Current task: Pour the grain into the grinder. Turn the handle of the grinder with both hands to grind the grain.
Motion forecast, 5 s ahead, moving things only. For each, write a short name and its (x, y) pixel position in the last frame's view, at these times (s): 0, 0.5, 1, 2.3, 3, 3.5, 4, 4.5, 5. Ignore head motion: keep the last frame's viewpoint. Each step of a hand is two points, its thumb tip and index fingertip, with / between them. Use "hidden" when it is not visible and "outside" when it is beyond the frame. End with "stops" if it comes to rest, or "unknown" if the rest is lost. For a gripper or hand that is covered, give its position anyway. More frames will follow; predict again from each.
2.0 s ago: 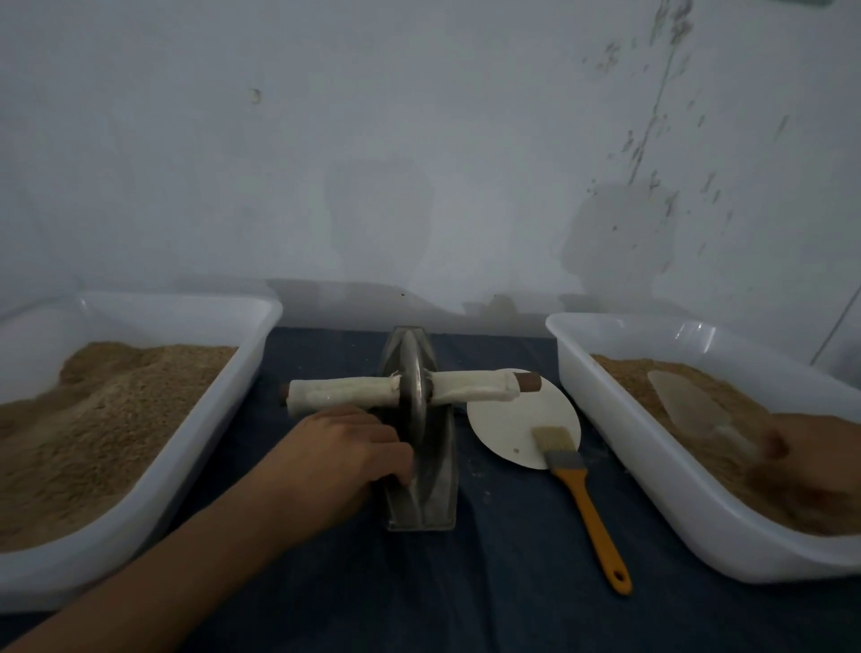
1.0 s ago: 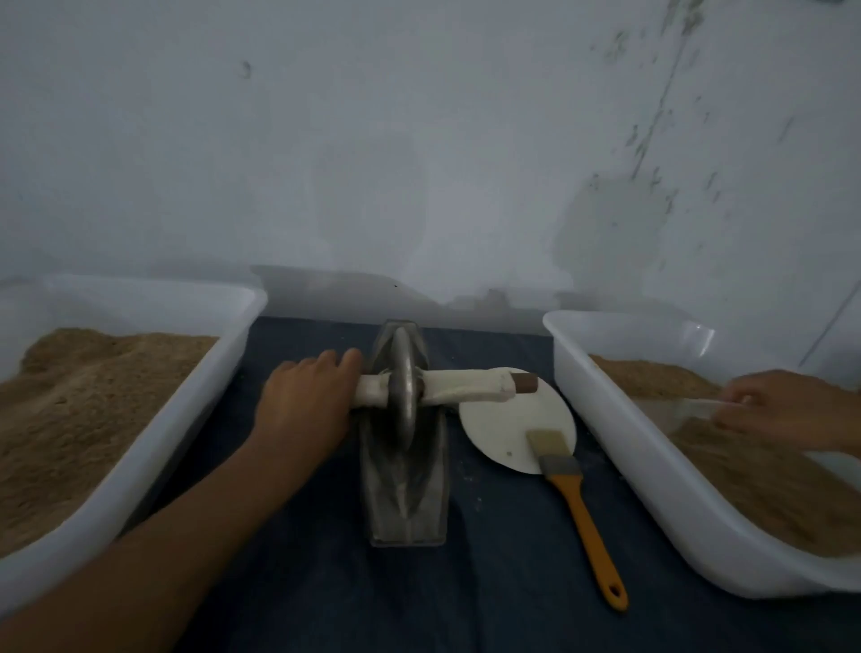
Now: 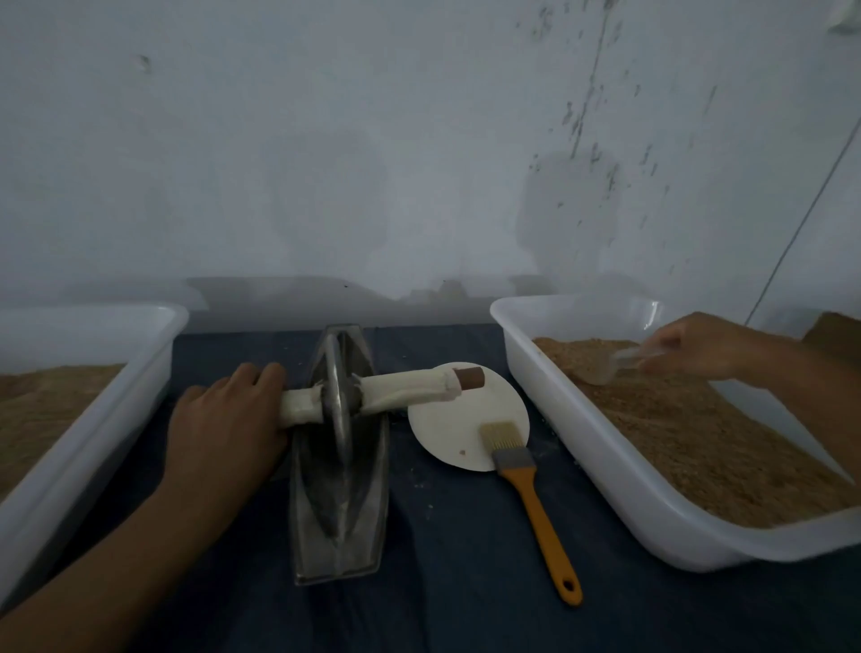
metal grinding wheel with wrapped handle: (339, 399) (342, 398) (324, 385) (287, 346) (302, 363) (312, 375) (312, 370) (327, 384) (329, 385)
clear plastic scoop: (603, 362) (577, 348) (584, 286) (411, 362) hidden hidden (658, 387) stops
left hand: (268, 434)/(263, 413) (269, 431)/(263, 413) (269, 420)/(253, 413) (243, 382)/(225, 382) unknown
right hand: (635, 368)/(645, 362) (629, 367)/(647, 389) (647, 310)/(661, 342) (420, 367)/(457, 348) unknown

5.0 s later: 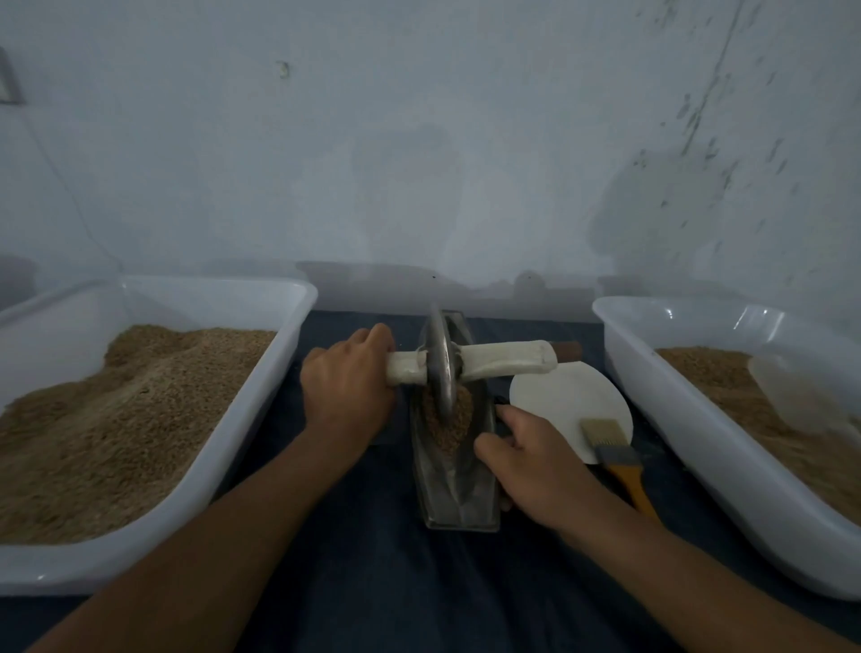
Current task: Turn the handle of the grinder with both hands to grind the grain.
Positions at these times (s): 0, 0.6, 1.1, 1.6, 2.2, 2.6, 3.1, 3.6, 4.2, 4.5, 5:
metal grinding wheel with wrapped handle: (443, 364) (452, 371) (459, 389) (451, 407) (452, 355) (459, 370) (451, 404) (455, 369) (453, 368) (460, 395) (456, 390)
left hand: (383, 375)/(381, 362) (387, 380)/(390, 368) (392, 395)/(398, 373) (371, 442)/(387, 418) (398, 354)/(405, 336) (399, 365)/(406, 354) (400, 407)/(396, 389) (398, 373)/(403, 351) (402, 376)/(396, 357) (374, 420)/(391, 391) (389, 399)/(390, 381)
right hand: (474, 437)/(473, 446) (510, 324)/(509, 331) (515, 374)/(516, 384) (513, 387)/(503, 392) (484, 319)/(494, 339) (492, 345)/(504, 371) (498, 390)/(503, 390) (486, 342)/(499, 364) (486, 344)/(497, 366) (499, 375)/(494, 395) (491, 364)/(485, 375)

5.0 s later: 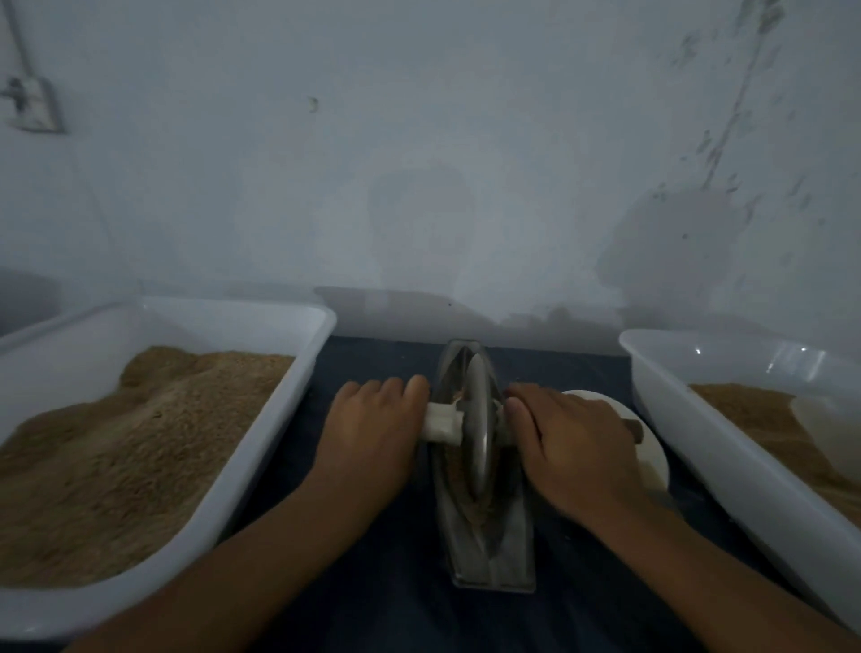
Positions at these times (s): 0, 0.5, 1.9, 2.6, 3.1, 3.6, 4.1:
metal grinding wheel with wrapped handle: (480, 424) (478, 379) (478, 396) (479, 404) (481, 423) (477, 392) (476, 397)
left hand: (408, 431)/(411, 413) (421, 373)/(428, 353) (422, 388)/(430, 364) (418, 403)/(426, 379) (417, 422)/(426, 391) (426, 387)/(437, 356) (417, 394)/(421, 376)
right hand: (519, 398)/(511, 409) (505, 351)/(498, 346) (512, 367)/(500, 374) (514, 410)/(518, 407) (514, 424)/(516, 420) (503, 360)/(488, 371) (503, 365)/(502, 399)

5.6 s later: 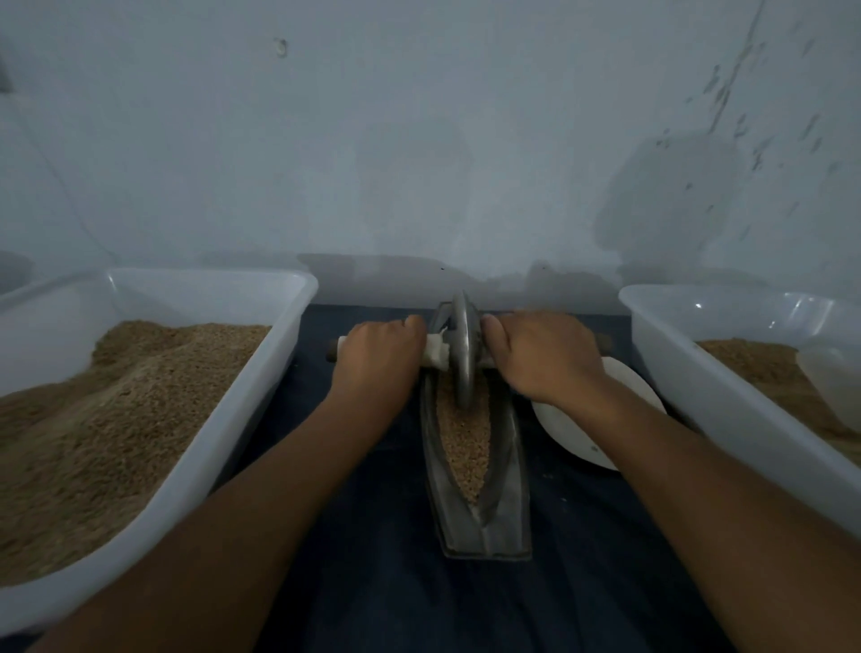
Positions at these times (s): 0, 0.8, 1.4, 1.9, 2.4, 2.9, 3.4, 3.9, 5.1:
metal grinding wheel with wrapped handle: (464, 350) (467, 370) (466, 350) (476, 404) (474, 358) (471, 352) (479, 400) (469, 358) (476, 388)
left hand: (399, 350)/(406, 333) (408, 372)/(413, 353) (415, 342)/(420, 325) (398, 402)/(415, 380) (418, 346)/(429, 316) (413, 345)/(421, 327) (400, 398)/(416, 388) (418, 351)/(427, 321) (403, 383)/(411, 367)
right hand: (490, 315)/(507, 352) (499, 332)/(489, 360) (496, 316)/(503, 347) (519, 377)/(503, 383) (503, 325)/(496, 355) (506, 319)/(500, 347) (521, 377)/(498, 373) (498, 325)/(493, 344) (515, 359)/(503, 383)

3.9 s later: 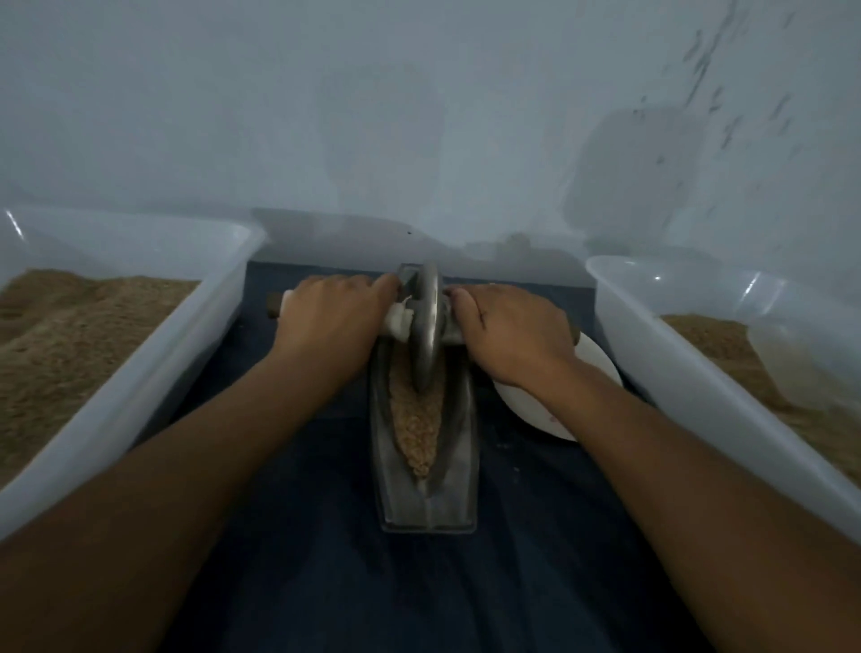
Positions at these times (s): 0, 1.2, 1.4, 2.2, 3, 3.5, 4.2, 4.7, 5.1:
metal grinding wheel with wrapped handle: (428, 324) (432, 355) (432, 335) (432, 328) (432, 335) (429, 315) (419, 358) (425, 320) (427, 321)
left hand: (374, 315)/(384, 283) (354, 348)/(363, 331) (363, 319)/(372, 304) (362, 319)/(368, 300) (371, 323)/(382, 297) (372, 307)/(383, 274) (344, 360)/(357, 305) (367, 320)/(388, 277) (365, 322)/(379, 279)
right hand: (460, 290)/(455, 310) (474, 325)/(462, 351) (468, 297)/(463, 330) (471, 296)/(468, 335) (470, 298)/(457, 316) (466, 283)/(478, 321) (483, 336)/(485, 372) (456, 283)/(444, 292) (461, 287)/(464, 324)

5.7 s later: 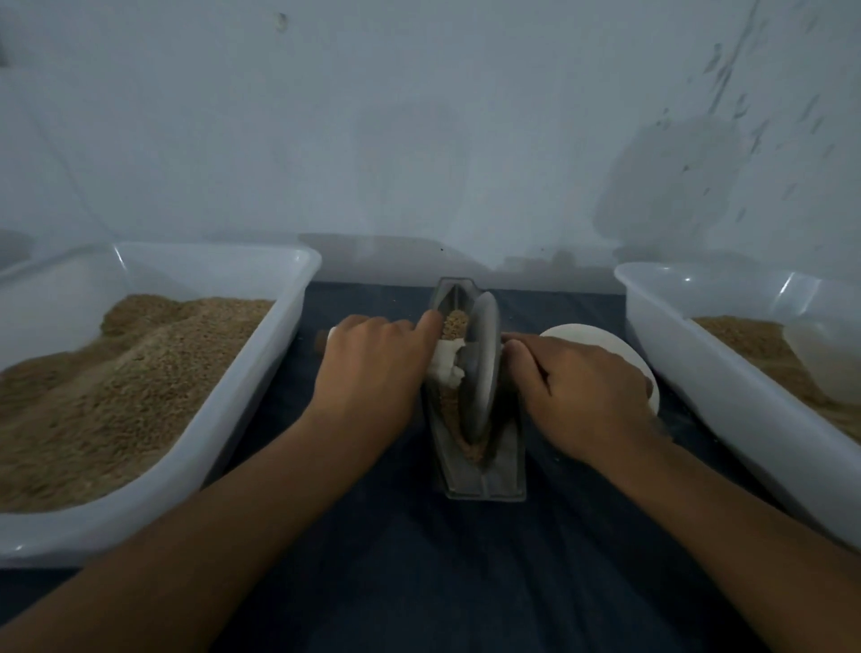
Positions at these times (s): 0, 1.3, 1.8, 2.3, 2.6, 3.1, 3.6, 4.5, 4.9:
metal grinding wheel with wrapped handle: (480, 364) (479, 356) (473, 343) (472, 314) (469, 336) (474, 366) (473, 319) (481, 362) (467, 347)
left hand: (399, 371)/(423, 325) (413, 346)/(425, 321) (405, 342)/(424, 297) (411, 314)/(428, 262) (413, 331)/(418, 308) (403, 368)/(414, 335) (426, 317)/(440, 271) (411, 360)/(424, 347) (417, 357)/(420, 327)
right hand: (521, 335)/(497, 344) (517, 329)/(501, 348) (503, 304)/(484, 313) (498, 282)/(490, 297) (501, 302)/(504, 338) (515, 333)/(498, 346) (500, 287)/(494, 274) (526, 335)/(514, 359) (506, 314)/(503, 349)

